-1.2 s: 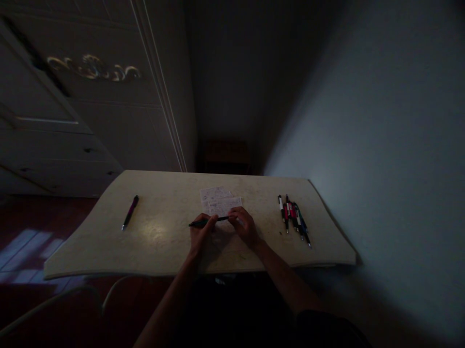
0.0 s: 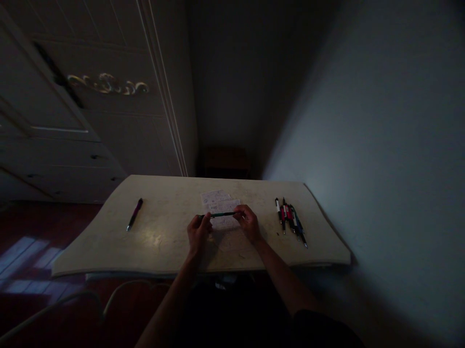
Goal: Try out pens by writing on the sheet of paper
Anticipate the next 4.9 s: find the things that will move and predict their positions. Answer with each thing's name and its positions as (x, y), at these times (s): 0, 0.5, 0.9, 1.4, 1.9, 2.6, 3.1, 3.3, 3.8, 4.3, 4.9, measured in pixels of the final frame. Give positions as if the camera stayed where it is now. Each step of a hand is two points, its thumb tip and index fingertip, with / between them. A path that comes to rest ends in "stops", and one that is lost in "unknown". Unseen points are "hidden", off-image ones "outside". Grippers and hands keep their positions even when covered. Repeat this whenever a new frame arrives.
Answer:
thin pen ink refill: hidden hidden hidden hidden (230, 214) (223, 215) (222, 215) (222, 216) (223, 218) (221, 220) (218, 219)
left hand: (209, 214)/(207, 224) (216, 217)/(213, 214) (209, 213)/(210, 228) (212, 214)/(210, 209) (206, 218)/(207, 211) (202, 216)/(203, 211) (206, 219)/(209, 216) (210, 220)/(211, 214) (211, 222)/(215, 218) (209, 221)/(213, 220) (205, 219)/(210, 217)
right hand: (235, 214)/(235, 212) (243, 209)/(241, 215) (237, 212)/(237, 211) (243, 209)/(242, 207) (244, 210)/(242, 209) (243, 211)/(240, 209) (242, 211)/(239, 210) (241, 211)/(239, 211) (238, 213)/(236, 212) stops

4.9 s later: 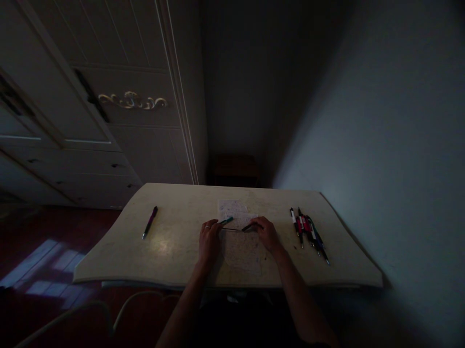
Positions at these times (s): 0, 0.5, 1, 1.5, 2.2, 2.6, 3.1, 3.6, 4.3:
dark green pen barrel: (248, 227) (248, 224) (248, 223) (246, 223) (244, 236) (243, 234) (240, 235) (237, 234) (236, 231)
left hand: (218, 229)/(223, 227) (215, 232)/(224, 224) (214, 230)/(221, 226) (223, 229)/(225, 224) (238, 243)/(238, 239) (238, 239)/(238, 237) (235, 237)/(235, 239) (231, 234)/(232, 240) (229, 231)/(230, 233)
right hand: (253, 226)/(249, 224) (254, 223)/(251, 222) (253, 223)/(251, 221) (251, 222)/(250, 221) (250, 228)/(251, 240) (249, 229)/(249, 238) (246, 231)/(245, 238) (244, 234)/(241, 238) (242, 234)/(238, 233)

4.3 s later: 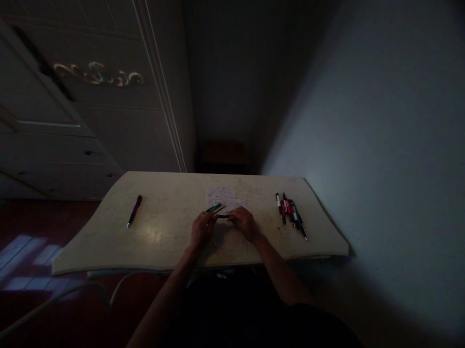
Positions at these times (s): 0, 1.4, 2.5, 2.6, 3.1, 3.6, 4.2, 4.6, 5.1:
left hand: (216, 216)/(217, 218) (217, 218)/(215, 228) (224, 226)/(225, 219) (224, 226)/(225, 219) (220, 219)/(219, 222) (219, 218)/(218, 226) (224, 224)/(222, 224) (227, 227)/(225, 220) (226, 227)/(225, 224)
right hand: (228, 219)/(225, 218) (228, 221)/(225, 222) (227, 218)/(222, 210) (227, 218)/(222, 211) (228, 219)/(224, 217) (229, 219)/(225, 220) (234, 215)/(234, 224) (236, 215)/(237, 228) (234, 215)/(237, 228)

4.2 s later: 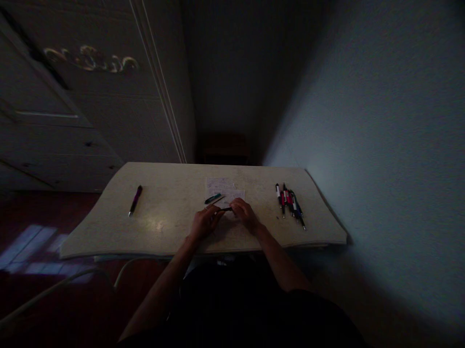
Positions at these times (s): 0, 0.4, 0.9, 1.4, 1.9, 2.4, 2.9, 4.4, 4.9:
left hand: (222, 213)/(221, 213) (226, 216)/(224, 209) (224, 216)/(224, 213) (222, 214)/(222, 213) (220, 212)/(217, 219) (223, 213)/(222, 206) (220, 212)/(218, 203) (220, 213)/(220, 214) (215, 213)/(218, 217)
right hand: (233, 204)/(233, 213) (234, 204)/(236, 216) (233, 204)/(235, 217) (232, 205)/(232, 216) (231, 206)/(230, 216) (228, 208)/(227, 206) (228, 210)/(229, 208) (222, 205)/(222, 207) (219, 209)/(217, 211)

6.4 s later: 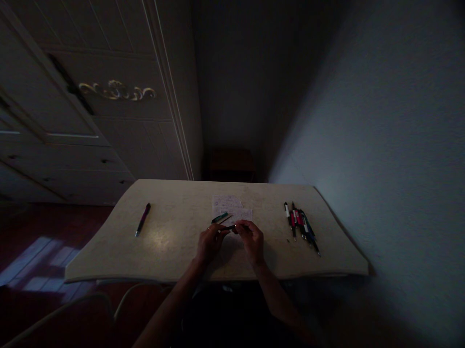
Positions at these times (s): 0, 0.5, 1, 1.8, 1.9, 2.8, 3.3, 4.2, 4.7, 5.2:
dark green pen barrel: (227, 228) (231, 231) (232, 229) (226, 223) (225, 223) (222, 224) (224, 223) (218, 226) stops
left hand: (226, 231)/(225, 231) (224, 230)/(225, 236) (225, 230)/(226, 233) (224, 226)/(224, 224) (223, 226)/(225, 224) (222, 228)/(224, 219) (225, 227)/(226, 222) (223, 227)/(221, 225) (223, 226)/(218, 226) (221, 226)/(214, 230)
right hand: (237, 225)/(237, 225) (236, 235)/(238, 222) (240, 231)/(238, 229) (248, 225)/(246, 224) stops

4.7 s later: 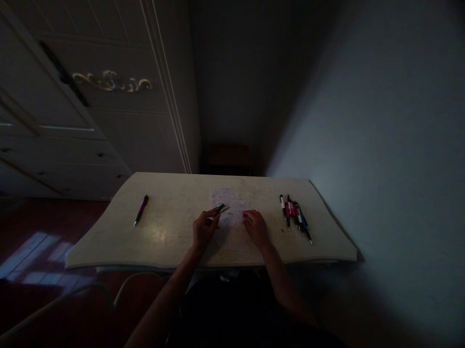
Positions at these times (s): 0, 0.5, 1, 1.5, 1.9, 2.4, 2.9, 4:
left hand: (219, 216)/(215, 216) (217, 216)/(211, 220) (219, 217)/(215, 212) (219, 219)/(218, 217) (220, 221)/(219, 219) (221, 222)/(221, 221) (221, 221)/(221, 219) (209, 215)/(210, 213)

